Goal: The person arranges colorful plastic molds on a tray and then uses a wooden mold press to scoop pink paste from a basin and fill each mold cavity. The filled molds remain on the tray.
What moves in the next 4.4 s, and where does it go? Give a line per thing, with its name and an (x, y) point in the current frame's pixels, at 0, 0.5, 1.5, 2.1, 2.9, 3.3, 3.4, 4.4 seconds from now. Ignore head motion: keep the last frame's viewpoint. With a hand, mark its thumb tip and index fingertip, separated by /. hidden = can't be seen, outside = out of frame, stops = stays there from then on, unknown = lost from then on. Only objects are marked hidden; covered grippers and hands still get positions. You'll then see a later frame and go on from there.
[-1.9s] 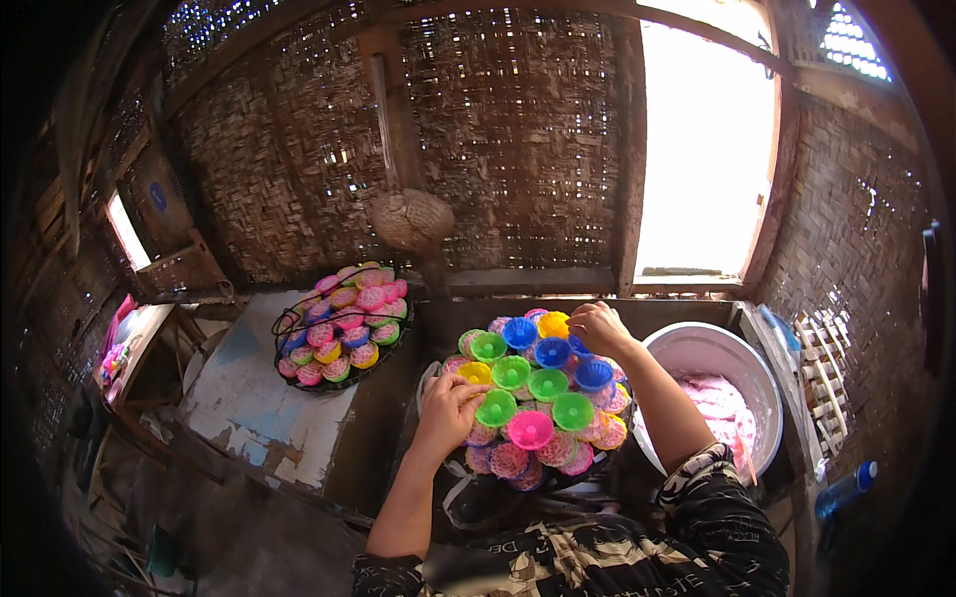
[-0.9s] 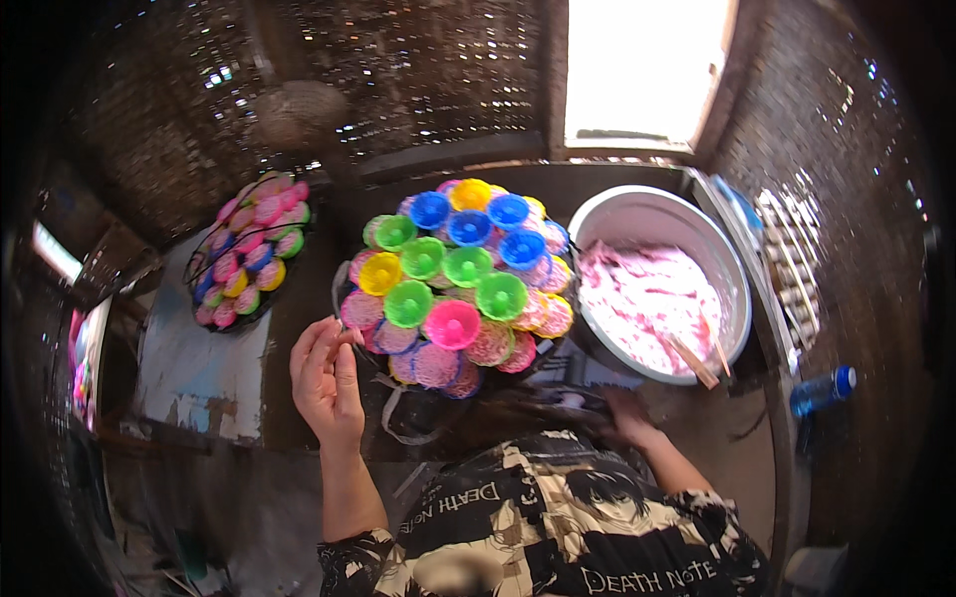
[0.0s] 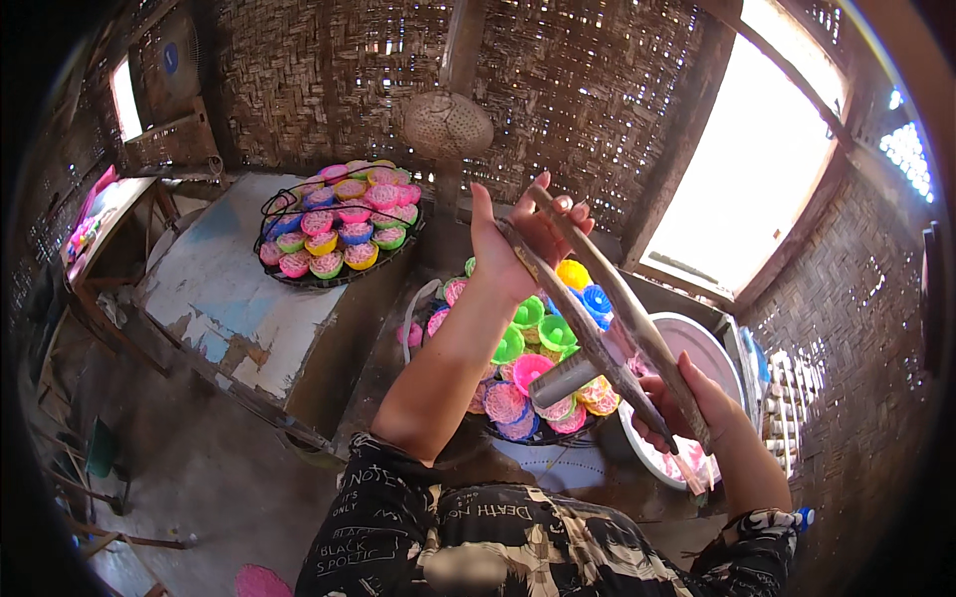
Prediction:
wooden press half with metal cylinder: (592, 352) (567, 338) (561, 330) (540, 339) (681, 412) (674, 412) (665, 407) (646, 343)
wooden press half with plunger: (632, 321) (599, 319) (582, 315) (568, 324) (761, 335) (778, 431) (775, 434) (679, 424)
wooden-handled spatula knife: (687, 470) (687, 470) (687, 470) hidden hidden hidden hidden (670, 459)
left hand: (468, 178)/(550, 167) (448, 213)/(505, 197) (451, 205)/(496, 198) (430, 183)/(493, 180) (702, 384)/(701, 355) (663, 413)/(675, 391) (657, 403)/(666, 379) (659, 402)/(637, 364)
right hand: (686, 347)/(631, 388) (646, 336)/(628, 379) (633, 348)/(633, 385) (613, 371)/(596, 389) (739, 357)/(786, 300) (765, 426)/(808, 362) (777, 421)/(812, 363) (662, 459)/(667, 448)

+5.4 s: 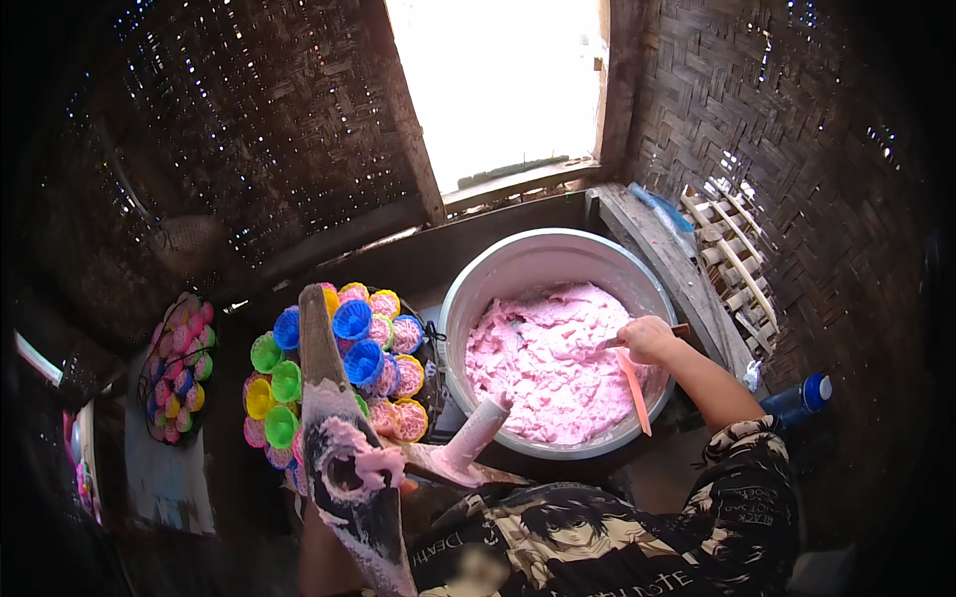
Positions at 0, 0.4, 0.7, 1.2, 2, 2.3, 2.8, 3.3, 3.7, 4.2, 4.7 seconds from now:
wooden press half with metal cylinder: (348, 466) (369, 431) (467, 372) (469, 357) (469, 356) (467, 353) (448, 346) (470, 334) (476, 334) (297, 355) (332, 475)
wooden press half with plunger: (453, 460) (452, 445) (510, 413) (517, 395) (509, 389) (508, 386) (516, 394) (523, 383) (528, 392) (454, 414) (483, 410)
wooden-handled spatula knife: (615, 342) (608, 368) (610, 315) (581, 339) (578, 307) (571, 298) (518, 314) (559, 323) (561, 305) (586, 330) hidden
left hand: (408, 486)/(390, 478) (397, 431)/(391, 420) (475, 394)/(460, 356) (476, 372)/(461, 344) (475, 371)/(454, 345) (476, 371)/(450, 350) (475, 348)/(464, 318) (464, 339)/(464, 307) (477, 333)/(473, 308) (365, 364)/(355, 349) (380, 485)/(363, 434)
right hand: (628, 349)/(626, 345) (637, 367)/(628, 352) (655, 328)/(631, 306) (535, 361)/(525, 344) (604, 307)/(622, 290) (528, 349)/(529, 342) (567, 348)/(561, 337) (578, 352)/(584, 334) (576, 331)/(584, 315) (602, 366)/(604, 320) (523, 389)/(436, 417)

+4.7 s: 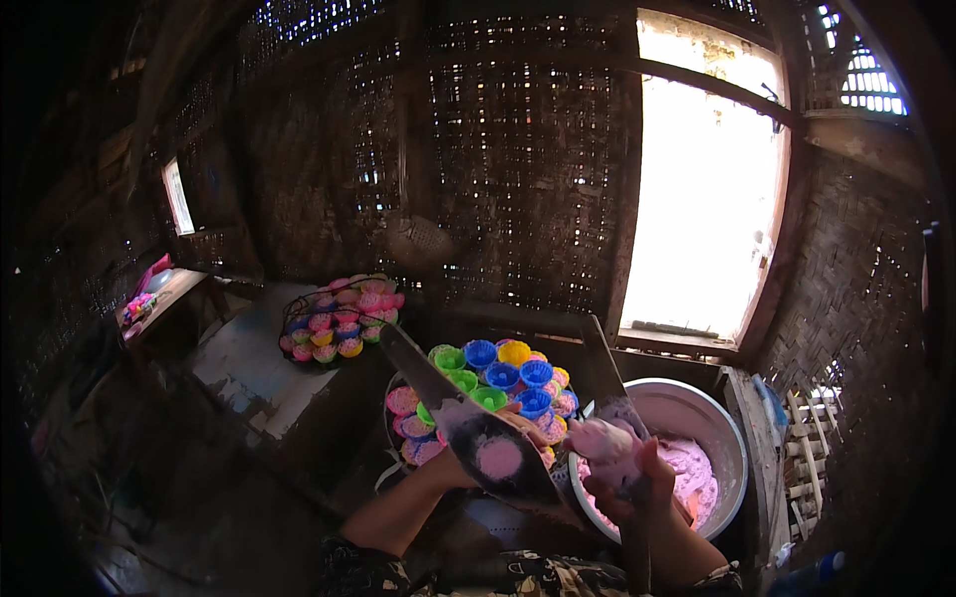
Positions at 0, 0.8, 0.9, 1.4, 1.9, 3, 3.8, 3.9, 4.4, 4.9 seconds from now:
wooden press half with metal cylinder: (490, 448) (452, 434) (443, 430) (430, 410) (458, 365) (430, 376) (427, 372) (431, 375) (430, 348) (435, 352)
wooden press half with plunger: (624, 448) (503, 411) (484, 402) (447, 384) (499, 310) (445, 346) (438, 349) (442, 356) (444, 325) (446, 334)
left hand: (521, 471)/(536, 431) (450, 471)/(445, 448) (443, 471)/(436, 451) (440, 452)/(432, 421) (384, 258)/(386, 188) (331, 306)/(363, 283) (339, 311)/(368, 297) (341, 314)/(370, 300) (328, 276)/(364, 257) (332, 296)/(363, 282)
right hand: (657, 439)/(589, 444) (498, 487)/(514, 386) (488, 486)/(497, 400) (480, 484)/(461, 404) (624, 349)/(539, 403) (511, 361)/(514, 403) (495, 362)/(521, 392) (502, 370)/(523, 401) (512, 329)/(513, 375) (499, 343)/(519, 374)

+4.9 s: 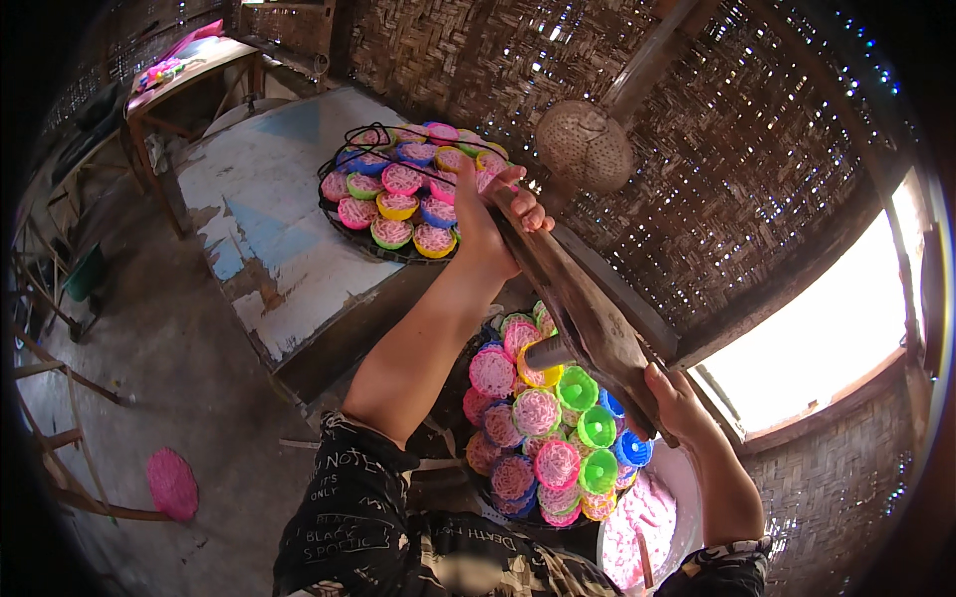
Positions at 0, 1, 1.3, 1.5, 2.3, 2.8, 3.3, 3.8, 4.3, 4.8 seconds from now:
wooden press half with metal cylinder: (575, 337) (602, 325) (619, 330) (636, 342) (659, 515) (652, 491) (707, 490) (622, 457) (608, 470) (610, 476)
wooden press half with plunger: (605, 325) (629, 325) (645, 330) (662, 339) (713, 579) (744, 593) (739, 530) (629, 516) (625, 537) (628, 536)
wooden-handled spatula knife: (644, 557) (644, 557) (644, 557) (644, 557) (644, 557) (644, 557) (635, 551) (627, 546) (670, 535) (655, 519)
left hand: (453, 160)/(519, 170) (563, 297)/(546, 332) (545, 366)/(541, 335) (531, 367)/(527, 316) (636, 524)/(649, 514) (637, 511)/(649, 491) (714, 495)/(725, 467) (611, 502)/(615, 443) (609, 521)/(602, 461) (610, 534)/(600, 474)
right hand: (647, 366)/(635, 403) (660, 376)/(638, 411) (669, 381)/(639, 406) (686, 397)/(653, 420) (681, 583)/(715, 560) (791, 589)/(812, 575) (684, 555)/(702, 531) (628, 552)/(626, 552) (675, 554)/(675, 552) (653, 530)/(650, 530)

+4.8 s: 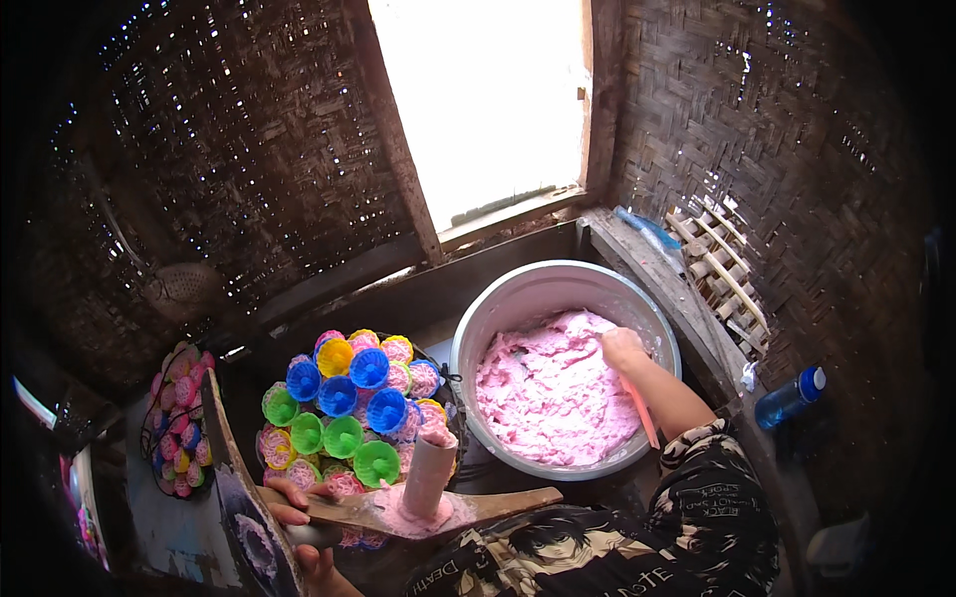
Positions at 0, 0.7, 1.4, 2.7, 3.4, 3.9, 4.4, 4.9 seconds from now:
wooden press half with metal cylinder: (254, 534) (454, 398) (489, 402) (451, 370) (453, 356) (483, 344) (281, 398) (341, 504)
wooden press half with plunger: (418, 507) (497, 428) (522, 444) (512, 426) (508, 411) (536, 407) (465, 455) (482, 436)
wooden-handled spatula knife: (600, 337) (624, 312) (616, 386) (597, 335) (647, 321) (575, 319) (587, 370) hidden
left hand: (317, 559)/(295, 515) (459, 418)/(438, 388) (502, 413)/(487, 388) (471, 388)/(455, 359) (475, 376)/(453, 353) (488, 358)/(473, 340) (352, 411)/(345, 392) (398, 529)/(379, 461)
right hand: (610, 347)/(610, 347) (676, 344)/(658, 335) (577, 398)/(573, 386) (667, 339)/(670, 320) (662, 353)/(659, 329) (600, 356)/(605, 342) (596, 403)/(592, 362) (535, 496)/(469, 399)

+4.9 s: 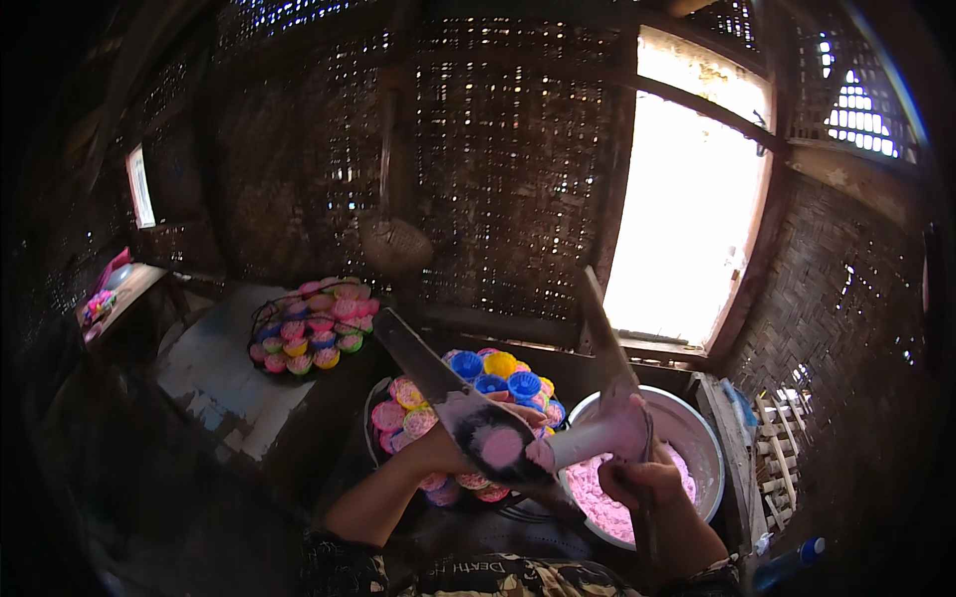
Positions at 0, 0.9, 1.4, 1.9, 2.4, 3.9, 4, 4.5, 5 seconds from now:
wooden press half with metal cylinder: (485, 436) (489, 423) (453, 405) (417, 355) (420, 363) (450, 339) (454, 337) (442, 339) (441, 334)
wooden press half with plunger: (620, 425) (539, 411) (506, 337) (443, 318) (441, 332) (466, 316) (471, 315) (456, 323) (460, 315)
left hand: (515, 472)/(537, 421) (503, 458)/(503, 426) (364, 290)/(393, 182) (340, 272)/(357, 258) (335, 288)/(352, 276) (357, 258)/(381, 253) (363, 260)/(386, 257) (354, 263)/(379, 264) (350, 245)/(386, 236)
right hand: (635, 470)/(617, 407) (567, 491)/(542, 427) (590, 380)/(524, 416) (507, 342)/(486, 375) (513, 363)/(500, 380) (524, 338)/(533, 359) (528, 338)/(539, 356) (501, 345)/(520, 367) (513, 336)/(514, 375)

